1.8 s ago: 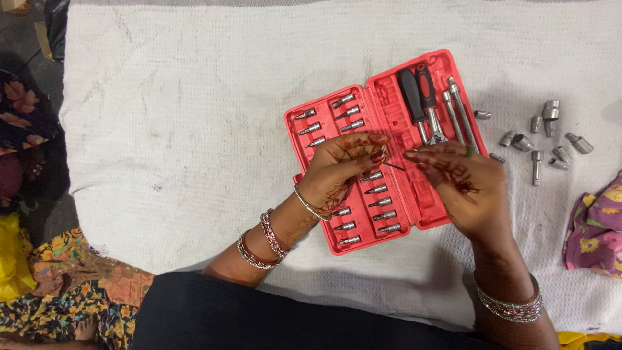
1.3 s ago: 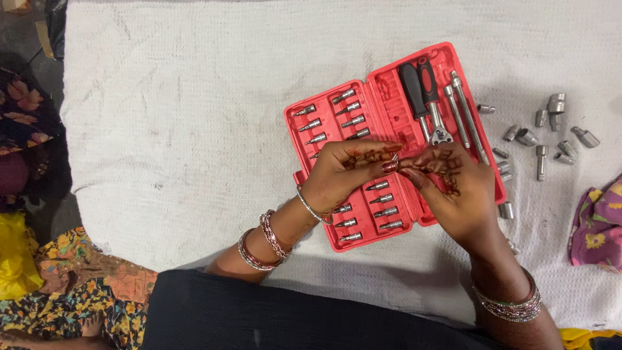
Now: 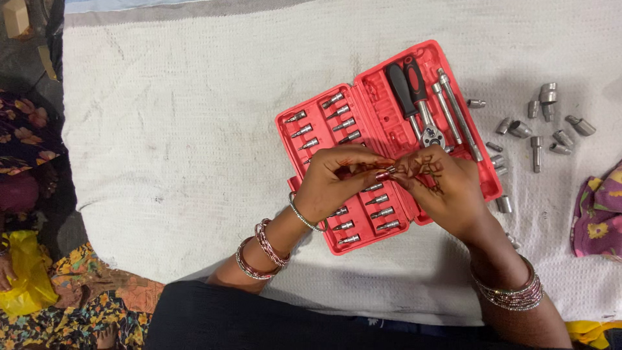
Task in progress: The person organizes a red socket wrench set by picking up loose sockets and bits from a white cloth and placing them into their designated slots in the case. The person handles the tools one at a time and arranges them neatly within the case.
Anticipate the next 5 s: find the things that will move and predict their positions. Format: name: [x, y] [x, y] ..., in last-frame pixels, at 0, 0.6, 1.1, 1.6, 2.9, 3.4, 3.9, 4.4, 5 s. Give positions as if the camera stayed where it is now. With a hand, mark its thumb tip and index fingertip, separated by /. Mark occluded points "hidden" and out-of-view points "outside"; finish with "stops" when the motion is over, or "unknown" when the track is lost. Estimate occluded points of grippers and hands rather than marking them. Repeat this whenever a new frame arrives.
bunch of small hex keys: [392, 170] [377, 160] [377, 160] [385, 161] [392, 176] [393, 173] [392, 170] [390, 170] [378, 161]
left hand: [378, 180]/[386, 162] [360, 155]/[353, 141] [362, 154]/[358, 140] [378, 170]/[383, 158] [384, 189]/[390, 180] [384, 185]/[392, 176] [385, 182]/[392, 176] [385, 181]/[387, 169] [372, 162]/[376, 155]
right hand: [399, 176]/[411, 166] [395, 170]/[391, 157] [397, 173]/[394, 158] [399, 178]/[394, 169] [385, 214]/[391, 161] [386, 196]/[393, 158] [385, 193]/[391, 158] [386, 191]/[387, 154] [386, 183]/[393, 168]

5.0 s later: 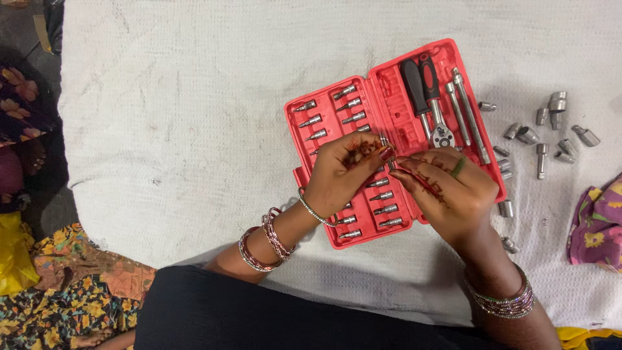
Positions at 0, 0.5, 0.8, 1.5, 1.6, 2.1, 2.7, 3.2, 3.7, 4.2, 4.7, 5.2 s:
bunch of small hex keys: [389, 156] [389, 154] [390, 154] [390, 154] [390, 154] [387, 151] [388, 152] [390, 153] [390, 155] [382, 154] [493, 109] [448, 118]
right hand: [396, 178]/[406, 163] [400, 175]/[405, 163] [404, 172]/[407, 161] [399, 174]/[405, 164] [401, 173]/[406, 163] [404, 172]/[410, 155] [403, 175]/[402, 161] [400, 173]/[400, 159] [397, 179]/[400, 166] [394, 174]/[396, 161] [507, 129]/[512, 128] [460, 134]/[467, 132]

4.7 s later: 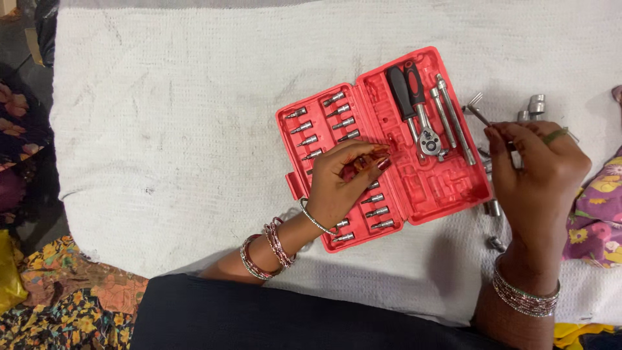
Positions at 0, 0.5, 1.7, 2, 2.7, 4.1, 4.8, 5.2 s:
bunch of small hex keys: [479, 113] [437, 122] [440, 127] stops
large chrome socket: hidden hidden hidden [504, 163] [416, 178] [411, 173] stops
left hand: [380, 167]/[382, 148] [375, 165]/[379, 148] [371, 164]/[378, 146] [371, 165]/[377, 147] [366, 156]/[368, 137] [372, 162]/[375, 140] stops
right hand: [492, 131]/[497, 130] [449, 137]/[456, 135] [516, 144]/[523, 129] [497, 168]/[501, 157] [417, 189]/[421, 176] [510, 140]/[512, 134] [589, 151]/[594, 138] [530, 133]/[537, 114]

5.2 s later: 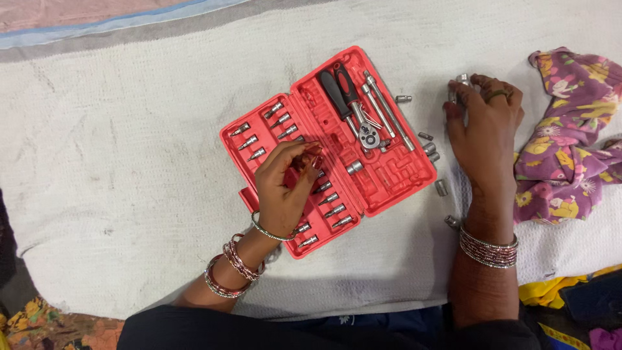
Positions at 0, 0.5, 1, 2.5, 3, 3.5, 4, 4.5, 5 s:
large chrome socket: [463, 81] [362, 148] [347, 160] stops
medium chrome socket: [429, 148] [429, 148] [429, 148] [429, 148] [429, 148] [429, 148] [424, 147] [435, 134] [435, 124]
medium chrome socket: [433, 157] [433, 157] [433, 157] [433, 157] [433, 157] [433, 157] [436, 150] [446, 136] [452, 129]
left hand: [313, 165]/[313, 145] [310, 166]/[311, 146] [309, 165]/[308, 146] [308, 164]/[301, 139] [310, 166]/[300, 137] [310, 166]/[303, 138] [300, 162]/[281, 125] [291, 156]/[271, 121] [289, 151]/[268, 120]
right hand: [455, 112]/[457, 93] [374, 159]/[368, 152] [361, 167]/[348, 153] [456, 118]/[460, 104] [497, 118]/[493, 106] [440, 173]/[431, 140] [431, 162]/[431, 142] [437, 142]/[438, 126] [439, 130]/[441, 121]

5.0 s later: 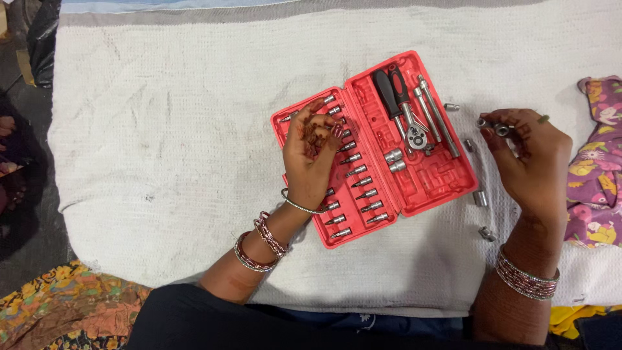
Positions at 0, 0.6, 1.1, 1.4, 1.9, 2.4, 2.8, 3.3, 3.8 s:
medium chrome socket: [483, 123] [431, 176] [399, 179] stops
medium chrome socket: [502, 129] [446, 177] [409, 185] [426, 178] [413, 191] [404, 188] stops
right hand: [487, 130]/[491, 121] [449, 182]/[434, 165] [415, 184]/[409, 175] [421, 176]/[417, 164] [415, 197]/[418, 186] [414, 190]/[415, 182] [416, 189]/[418, 183] [547, 150]/[551, 138] [512, 155]/[538, 125]

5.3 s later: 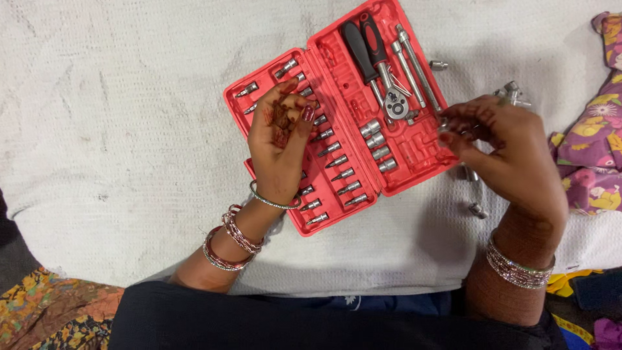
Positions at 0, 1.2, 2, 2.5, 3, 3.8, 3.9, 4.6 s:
chrome socket adapter: [447, 125] [442, 143] [417, 143] [420, 150] [406, 157] stops
right hand: [449, 138]/[447, 116] [447, 149]/[443, 129] [430, 156]/[429, 140] [424, 158]/[408, 133] [418, 170]/[405, 139] [551, 114]/[563, 106] [546, 108]/[566, 106] [497, 110]/[509, 88]

